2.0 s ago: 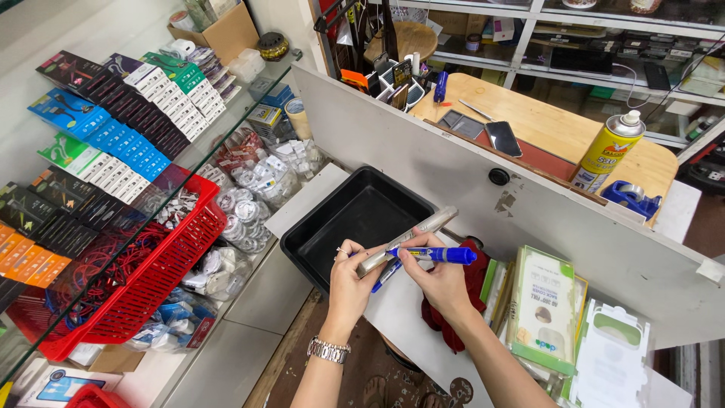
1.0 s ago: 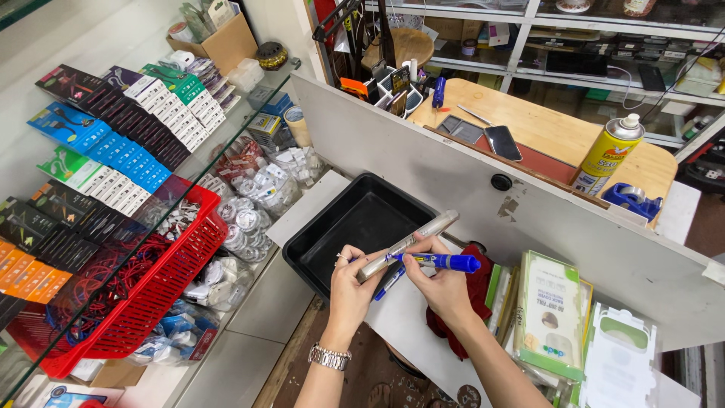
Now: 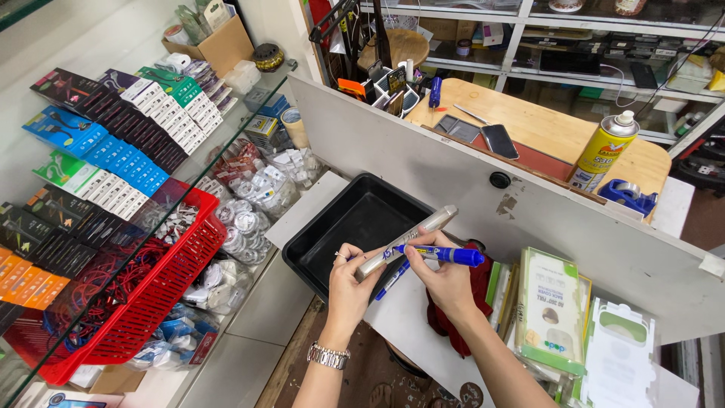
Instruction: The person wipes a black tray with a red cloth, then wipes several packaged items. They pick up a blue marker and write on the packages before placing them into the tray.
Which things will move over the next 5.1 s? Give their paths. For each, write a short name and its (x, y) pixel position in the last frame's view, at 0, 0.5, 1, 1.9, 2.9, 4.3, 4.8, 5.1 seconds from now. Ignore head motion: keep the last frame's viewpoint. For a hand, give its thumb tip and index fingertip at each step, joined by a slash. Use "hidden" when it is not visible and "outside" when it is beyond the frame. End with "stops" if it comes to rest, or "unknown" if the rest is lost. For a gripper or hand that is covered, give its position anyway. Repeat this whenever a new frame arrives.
thick blue marker: (439, 253) (442, 252) (443, 250) (453, 239) (456, 238) (462, 230) stops
right hand: (408, 252)/(412, 249) (411, 249)/(415, 246) (412, 249)/(416, 246) (422, 236)/(426, 235) (424, 234)/(428, 234) (432, 226)/(434, 224) stops

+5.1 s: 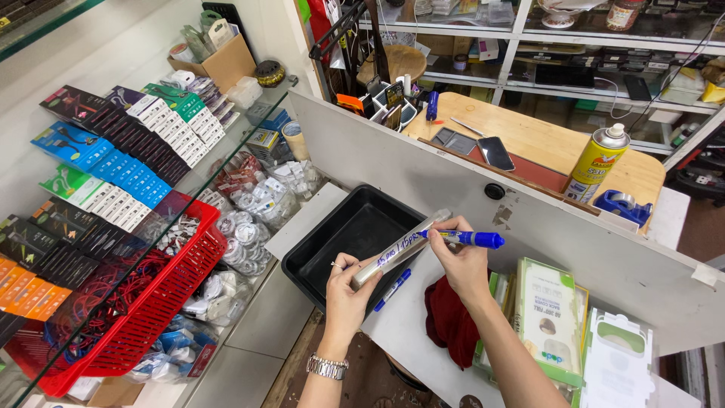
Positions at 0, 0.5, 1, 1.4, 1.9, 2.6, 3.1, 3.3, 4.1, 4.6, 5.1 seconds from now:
white and yellow phone case package: (401, 248) (402, 248) (398, 249) (424, 283) (422, 303) (422, 303) (422, 303) (422, 303) (422, 291) (396, 262) (314, 257)
thick blue marker: (460, 237) (462, 235) (479, 224) (491, 254) (457, 257) (426, 261) (428, 255) (413, 252) (460, 282) (420, 303) (410, 303)
left hand: (381, 274)/(380, 256) (383, 273)/(381, 255) (382, 272)/(375, 261) (417, 305)/(410, 288) (421, 292)/(413, 255) (409, 289)/(407, 278) (400, 271)/(402, 265) (393, 270)/(394, 277) (410, 334)/(427, 285) (376, 296)/(381, 278) (329, 299)/(315, 267)
right hand: (432, 233)/(434, 233) (432, 231)/(435, 233) (453, 215)/(453, 215) (474, 247)/(471, 239) (445, 259)/(445, 262) (416, 263)/(417, 266) (417, 254)/(417, 261) (403, 251)/(403, 258) (448, 288)/(458, 286) (409, 316)/(424, 296) (305, 285)/(318, 259)

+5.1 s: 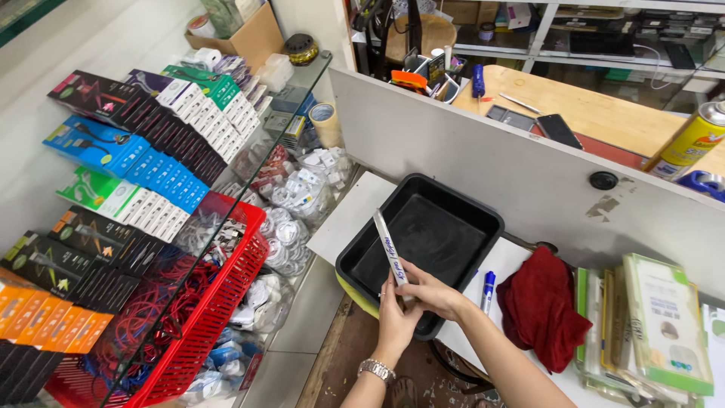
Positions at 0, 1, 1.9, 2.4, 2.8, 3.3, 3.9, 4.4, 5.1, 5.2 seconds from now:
white and yellow phone case package: (391, 256) (368, 282) (331, 244) (358, 202) (383, 196) (389, 198) stops
black plastic tray: (421, 249) (421, 249) (391, 236) (407, 228) (424, 229) (429, 225) stops
green and white phone case package: (668, 318) (668, 318) (668, 318) (668, 318) (668, 318) (668, 318) (671, 305) (536, 308) (481, 287) (483, 284)
red cloth: (543, 306) (543, 306) (543, 306) (543, 306) (543, 306) (543, 306) (543, 306) (543, 306) (551, 288) (561, 274)
left hand: (418, 303)/(396, 268) (383, 276)/(342, 280) (329, 240)/(320, 232) (358, 200)/(348, 183) (382, 203)/(370, 170) (536, 261)/(539, 256) (627, 274)/(632, 282) (508, 268)/(547, 282) (463, 254)/(476, 265) (467, 248)/(477, 259)
right hand: (397, 290)/(396, 258) (382, 333)/(387, 285) (463, 239)/(471, 239) (461, 284)/(474, 275) (467, 286)/(496, 264) (564, 235)/(570, 230) (638, 304)/(687, 266) (548, 273)/(534, 260) (545, 279)/(550, 250) (562, 263)/(565, 242)

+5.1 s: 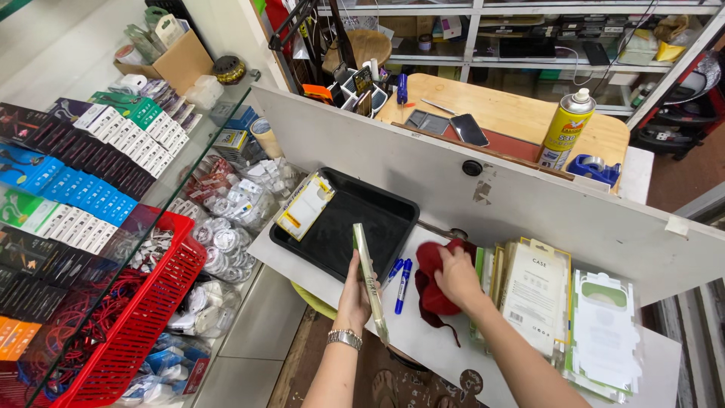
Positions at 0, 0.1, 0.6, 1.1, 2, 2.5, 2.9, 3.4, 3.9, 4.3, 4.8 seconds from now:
green and white phone case package: (370, 282) (375, 279) (412, 298) (433, 308) (394, 237) (407, 225) (411, 245) (382, 242) (388, 227) (430, 259) (422, 269)
red cloth: (439, 279) (434, 264) (444, 238) (463, 255) (440, 251) (431, 240) (454, 241) (449, 267) (421, 266) (454, 234) (435, 248)
left hand: (354, 254)/(375, 263) (360, 248)/(378, 257) (413, 264)/(420, 269) (447, 272)/(448, 261) (385, 239)/(385, 235) (395, 227)/(401, 216) (387, 227)/(389, 221) (373, 223)/(356, 227) (384, 220)/(404, 215) (424, 236)/(437, 238) (409, 239)/(415, 236)
right hand: (436, 271)/(440, 244) (434, 255)/(441, 236) (441, 203)/(448, 197) (451, 234)/(448, 223) (432, 250)/(456, 220) (412, 245)/(428, 212) (431, 240)/(444, 202) (426, 260)/(421, 232) (405, 248)/(416, 223) (444, 219)/(453, 201) (428, 233)/(433, 223)

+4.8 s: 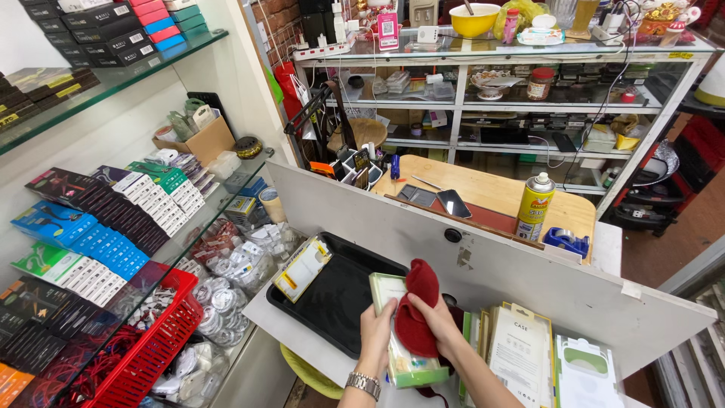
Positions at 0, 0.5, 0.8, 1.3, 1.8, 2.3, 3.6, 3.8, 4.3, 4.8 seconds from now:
thick blue marker: (385, 354) (385, 354) (385, 354) (385, 354) (385, 354) (385, 354) (385, 354) (385, 354) (382, 299) (390, 287)
green and white phone case package: (404, 330) (357, 312) (364, 292) (358, 291) (352, 302) (395, 299) (345, 292) (331, 286) (348, 307) (377, 302)
red cloth: (418, 311) (410, 334) (430, 313) (448, 313) (419, 326) (427, 348) stops
left hand: (393, 300)/(399, 298) (335, 293)/(337, 289) (361, 293)/(356, 283) (358, 294)/(351, 282) (356, 303)/(349, 290) (402, 325)/(386, 284) (328, 303)/(322, 299) (324, 302)/(317, 303) (346, 319)/(351, 306) (388, 313)/(381, 317)
right hand: (411, 295)/(417, 286) (400, 323)/(395, 310) (421, 293)/(433, 278) (445, 286)/(455, 278) (411, 312)/(428, 283) (409, 273)/(387, 284) (411, 292)/(400, 302) (389, 352)/(399, 364) (388, 304)/(384, 303) (386, 281)/(386, 299)

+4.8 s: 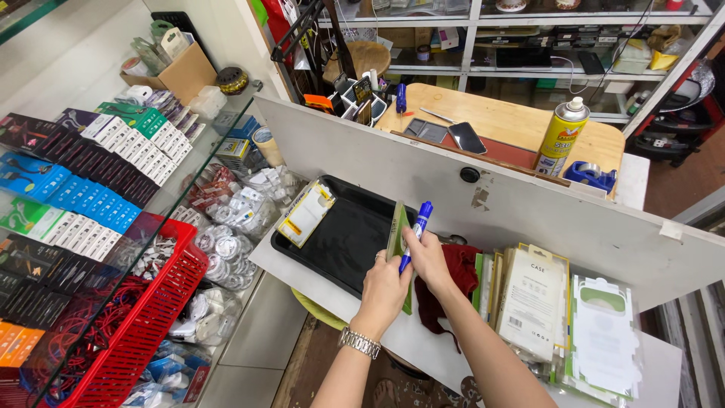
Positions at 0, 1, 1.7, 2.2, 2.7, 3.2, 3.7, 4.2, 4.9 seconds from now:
thick blue marker: (415, 237) (448, 222) (432, 246) (427, 255) (425, 256) (429, 257) (434, 254) stops
green and white phone case package: (399, 252) (413, 279) (387, 261) (393, 256) stops
left hand: (411, 264)/(402, 267) (386, 262)/(398, 265) (380, 281)/(376, 276) (381, 282)/(377, 277) (381, 282)/(377, 276) (382, 281)/(380, 275) stops
right hand: (406, 228)/(406, 247) (427, 218)/(436, 208) (404, 252)/(399, 243) (396, 265)/(398, 260) (396, 262)/(397, 256) (399, 263)/(400, 256) (404, 260)/(406, 255) stops

